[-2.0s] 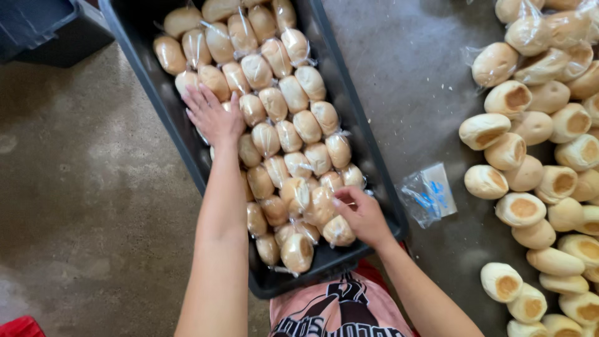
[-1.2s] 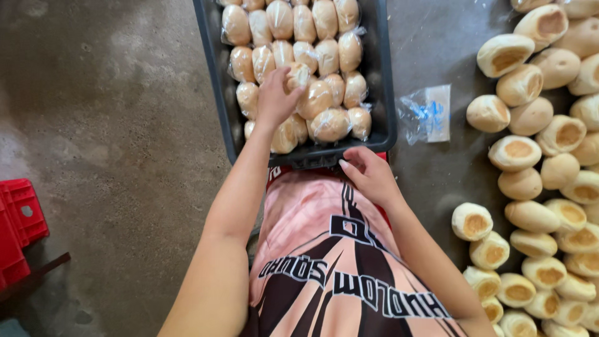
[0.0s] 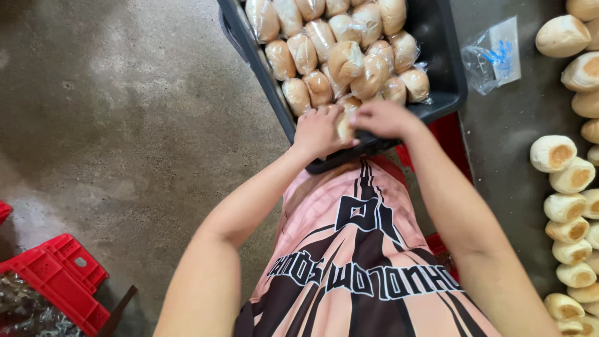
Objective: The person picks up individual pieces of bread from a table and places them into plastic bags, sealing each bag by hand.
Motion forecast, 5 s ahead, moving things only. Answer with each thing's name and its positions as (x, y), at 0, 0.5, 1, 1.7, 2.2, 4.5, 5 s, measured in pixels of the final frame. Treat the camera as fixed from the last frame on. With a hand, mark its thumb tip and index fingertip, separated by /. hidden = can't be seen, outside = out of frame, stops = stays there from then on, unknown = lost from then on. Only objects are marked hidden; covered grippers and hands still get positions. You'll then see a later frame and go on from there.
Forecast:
bagged bread roll: (344, 126) (343, 128) (367, 123) (365, 117) (369, 120) (371, 96) (372, 100)
bagged bread roll: (345, 62) (351, 52) (310, 128) (300, 132) stops
bagged bread roll: (371, 77) (371, 77) (371, 77) (371, 77) (370, 66) (308, 120) (308, 120)
left hand: (354, 148)/(342, 107) (346, 141)/(343, 109) (376, 144)/(358, 96) (372, 126)/(359, 99) (372, 126)/(358, 97) (385, 102)/(374, 76) (390, 99)/(372, 80)
right hand: (353, 124)/(354, 120) (350, 46)/(369, 38) (367, 110)/(372, 103) (388, 94)/(389, 67) (371, 86)/(377, 56) unknown

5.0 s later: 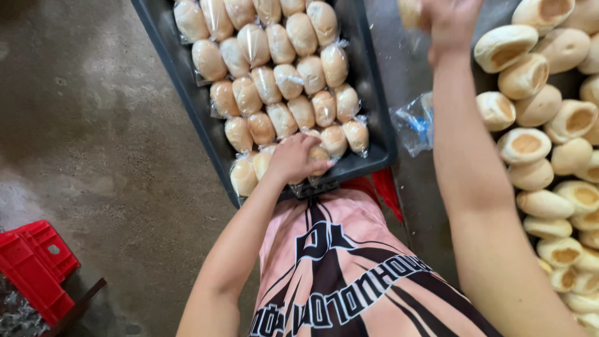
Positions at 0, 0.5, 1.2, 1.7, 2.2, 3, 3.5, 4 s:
round bread roll: (510, 262) (510, 262) (510, 262) (510, 262) (510, 262) (510, 262) (510, 262) (533, 251)
bagged bread roll: (318, 160) (311, 181) (311, 181) (311, 181) hidden hidden hidden hidden
bagged bread roll: (411, 12) (355, 142) (354, 149) (352, 156) (344, 147) (362, 154) stops
left hand: (329, 168)/(317, 143) (343, 175)/(333, 137) (337, 179)/(341, 138) (336, 181)/(336, 137) (333, 177)/(325, 145) (347, 173)/(341, 141) (403, 202)/(402, 187) (441, 186)/(470, 168)
right hand: (431, 1)/outside (346, 169)/(367, 144) (346, 169)/(355, 141) (342, 152)/(353, 148) (330, 170)/(336, 151) (396, 233)/(413, 224) (509, 282)/(540, 293) (529, 264)/(552, 259)

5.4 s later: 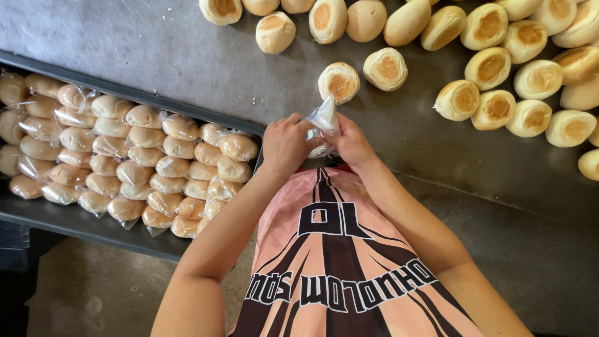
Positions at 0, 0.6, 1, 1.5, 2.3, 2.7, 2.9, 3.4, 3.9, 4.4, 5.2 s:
pack of plastic bags with blue print: (322, 124) (317, 126) (311, 119) (270, 129) (238, 123) (232, 58) (222, 63) stops
bunch of clear plastic bags: hidden hidden hidden hidden hidden (237, 142) (220, 149) (258, 141) (267, 160) (262, 142) (269, 191)
clear plastic bag: hidden hidden hidden hidden hidden hidden hidden hidden (281, 113) (303, 125) (307, 134)
left hand: (319, 139)/(311, 130) (309, 139)/(305, 137) (299, 134)/(295, 134) (257, 144)/(254, 147) (238, 151)/(235, 142) (230, 174)/(233, 164) (210, 174)/(221, 163) (247, 133)/(235, 109) (207, 117)/(197, 124) (289, 149)/(263, 115) (293, 138)/(287, 142)
right hand: (320, 132)/(316, 120) (318, 138)/(307, 130) (311, 131)/(303, 120) (261, 122)/(271, 110) (227, 113)/(221, 95) (232, 62)/(232, 33) (235, 80)/(219, 20) (268, 151)/(258, 143) (313, 92)/(306, 98) (318, 108)/(312, 109) (320, 132)/(320, 113)

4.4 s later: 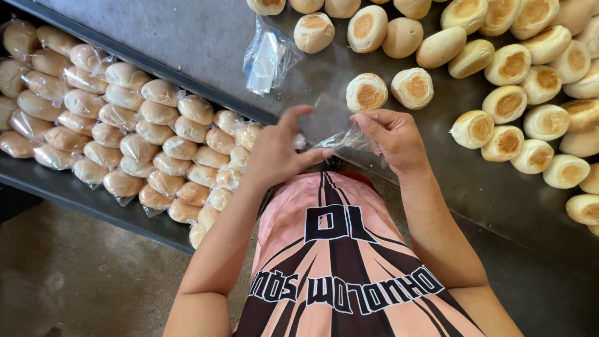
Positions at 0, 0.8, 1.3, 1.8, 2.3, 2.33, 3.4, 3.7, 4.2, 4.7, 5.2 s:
round bread roll: (412, 88) (412, 88) (412, 88) (417, 112) (363, 162) (362, 162) (351, 189) (377, 102) (374, 95) (364, 169) (364, 198)
bunch of clear plastic bags: (299, 143) (294, 193) (299, 196) (305, 199) (311, 203) (310, 204) (277, 189) (331, 185) (316, 177) (314, 191) (295, 157)
clear plastic bag: (344, 134) (345, 142) (347, 139) (330, 141) (342, 168) (343, 168) (355, 178) (380, 107) (379, 93) (365, 167) (360, 151)
left hand: (327, 154)/(305, 117) (328, 144)/(320, 148) (323, 166)/(329, 159) (303, 158)/(317, 128) (341, 174)/(354, 137) (340, 171)/(355, 135) (331, 172)/(343, 141) (347, 144)/(356, 137) (345, 132)/(348, 136) (358, 144)/(364, 135) (353, 147)/(357, 135)
right hand: (363, 120)/(355, 120) (358, 144)/(360, 125) (350, 136)/(352, 121) (400, 119)/(418, 97) (374, 150)/(363, 136) (370, 150)/(363, 138) (355, 145)/(356, 133) (374, 142)/(369, 138) (387, 142)/(383, 139) (369, 151)/(367, 149) (365, 133)/(358, 132)

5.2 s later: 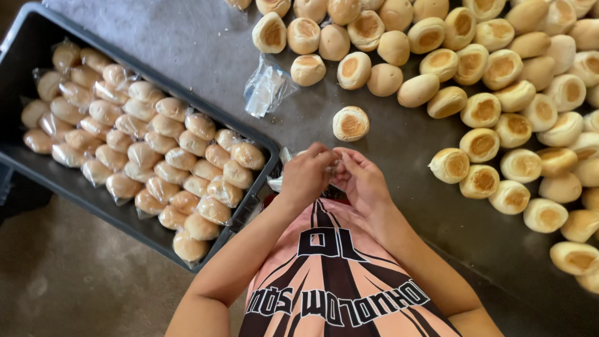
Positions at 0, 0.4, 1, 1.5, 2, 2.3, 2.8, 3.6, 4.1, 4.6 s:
round bread roll: (334, 207) (337, 223) (163, 140) stops
round bread roll: (350, 124) (350, 124) (350, 124) (350, 124) (350, 124) (350, 124) (350, 124) (340, 124) (333, 140) (326, 192)
bunch of clear plastic bags: (279, 171) (283, 183) (256, 221) (268, 227) (253, 229) hidden hidden hidden hidden hidden
clear plastic bag: (332, 169) (337, 220) (163, 140) stops
clear plastic bag: hidden hidden hidden (294, 200) (298, 219) (313, 234) (301, 195) (258, 172) (288, 199) (301, 201)
left hand: (330, 168)/(334, 159) (314, 206)/(312, 203) (250, 208)/(231, 215) (280, 202)/(258, 201) (284, 218)/(286, 214) (293, 231)/(288, 227) (290, 215)/(284, 211) (236, 184)/(244, 162) (261, 205)/(276, 190) (292, 195)/(307, 176)
right hand: (342, 159)/(337, 158) (318, 191)/(322, 198) (251, 204)/(256, 205) (310, 195)/(307, 198) (308, 221)/(306, 215) (312, 214)/(312, 208) (281, 221)/(280, 209) (305, 148)/(322, 114) (311, 155)/(331, 130) (347, 176)/(320, 167)

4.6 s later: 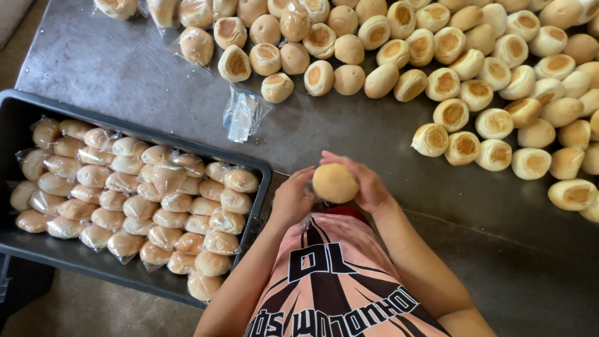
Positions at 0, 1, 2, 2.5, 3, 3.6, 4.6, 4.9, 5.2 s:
round bread roll: (335, 183) (319, 169) (335, 229) (343, 212) (314, 230) hidden (193, 196) stops
clear plastic bag: (316, 195) (322, 177) (335, 222) (339, 218) (313, 227) hidden (193, 196) stops
clear plastic bag: hidden hidden hidden hidden hidden hidden hidden (322, 196) (340, 215)
left hand: (306, 191)/(315, 169) (322, 192)/(321, 159) (324, 206)/(325, 205) (304, 194)/(307, 203) (322, 209)/(328, 191) (311, 220)/(300, 211) (286, 201)/(279, 192) (292, 183)/(288, 180) (326, 210)/(321, 215)
right hand: (353, 155)/(325, 156) (329, 187)/(330, 165) (342, 205)/(338, 205) (338, 194)/(332, 196) (310, 206)/(311, 204) (295, 207)/(299, 203) (297, 205)/(302, 208) (352, 182)/(347, 182) (355, 198)/(352, 192)

